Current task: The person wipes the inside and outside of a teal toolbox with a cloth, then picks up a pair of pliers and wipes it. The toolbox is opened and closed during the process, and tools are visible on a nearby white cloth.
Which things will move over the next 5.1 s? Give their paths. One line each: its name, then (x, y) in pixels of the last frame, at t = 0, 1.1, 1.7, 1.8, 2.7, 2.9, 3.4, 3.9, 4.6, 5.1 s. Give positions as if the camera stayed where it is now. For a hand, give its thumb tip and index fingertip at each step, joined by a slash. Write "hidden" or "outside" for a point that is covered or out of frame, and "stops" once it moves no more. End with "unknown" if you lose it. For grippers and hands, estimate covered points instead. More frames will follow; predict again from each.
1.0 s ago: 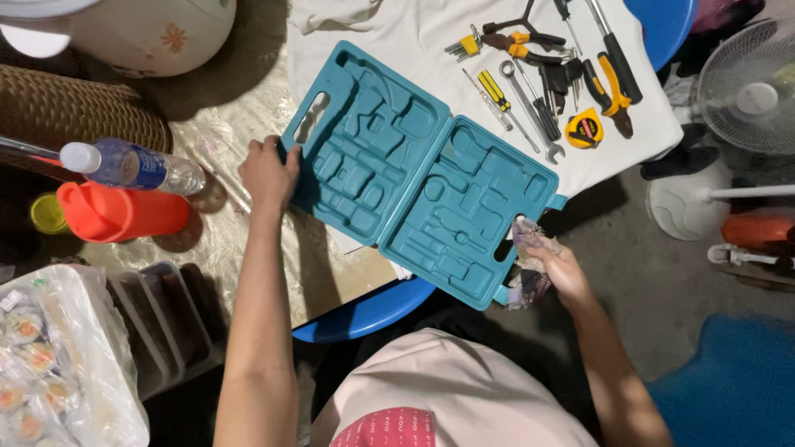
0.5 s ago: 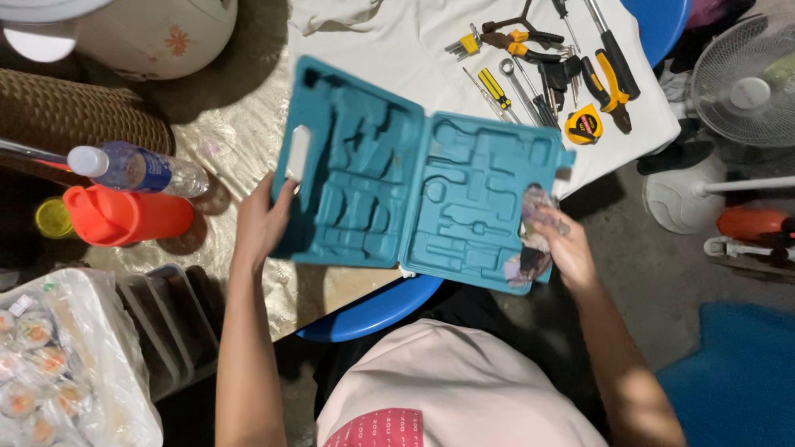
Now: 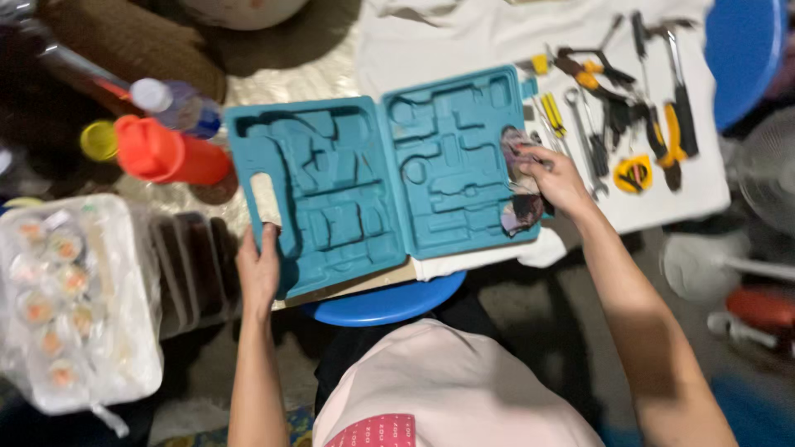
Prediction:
teal plastic toolbox: (390, 183) (412, 196) stops
crumpled patterned rag: (520, 184) (446, 205) (509, 182) (499, 194) (718, 241) (699, 236) (720, 229) (759, 216) (682, 199) (621, 221)
claw hammer with black handle: (679, 87) (679, 87) (679, 87) (679, 87) (679, 87) outside outside outside outside (748, 211)
left hand: (268, 226)/(272, 227) (450, 266)/(422, 216) (452, 271)/(426, 223) (453, 271)/(427, 223) (704, 214)/(693, 198) (706, 200)/(682, 172) (695, 179)/(681, 182) (690, 185)/(678, 190) (666, 233)/(677, 255) (615, 235)/(601, 224)
right hand: (528, 169)/(521, 156) (465, 223)/(454, 189) (510, 220)/(512, 179) (511, 224)/(506, 186) (737, 231)/(720, 227) (714, 215)/(704, 215) (739, 204)/(715, 197) (776, 199)/(753, 185) (716, 166)/(694, 163) (637, 193)/(620, 190)

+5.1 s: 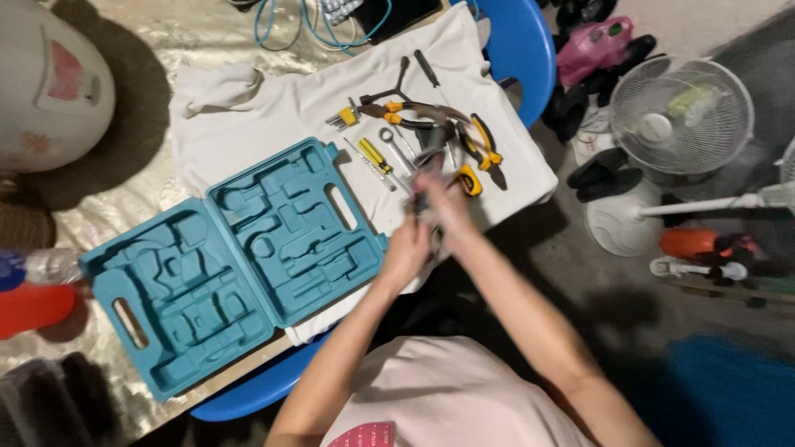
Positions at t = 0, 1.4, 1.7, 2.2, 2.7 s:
crumpled patterned rag: (431, 205) (410, 284) (435, 281) (407, 233) (414, 217)
claw hammer with black handle: (431, 174) (404, 188) (377, 216) (404, 230) (395, 227)
left hand: (425, 220)/(420, 214) (409, 192)/(416, 192) (388, 221)/(393, 224) (404, 254)/(394, 243) (399, 256)/(396, 248)
right hand: (428, 177)/(420, 178) (404, 250)/(395, 250) (427, 257)/(417, 262) (408, 245)/(398, 227) (415, 212)/(408, 197)

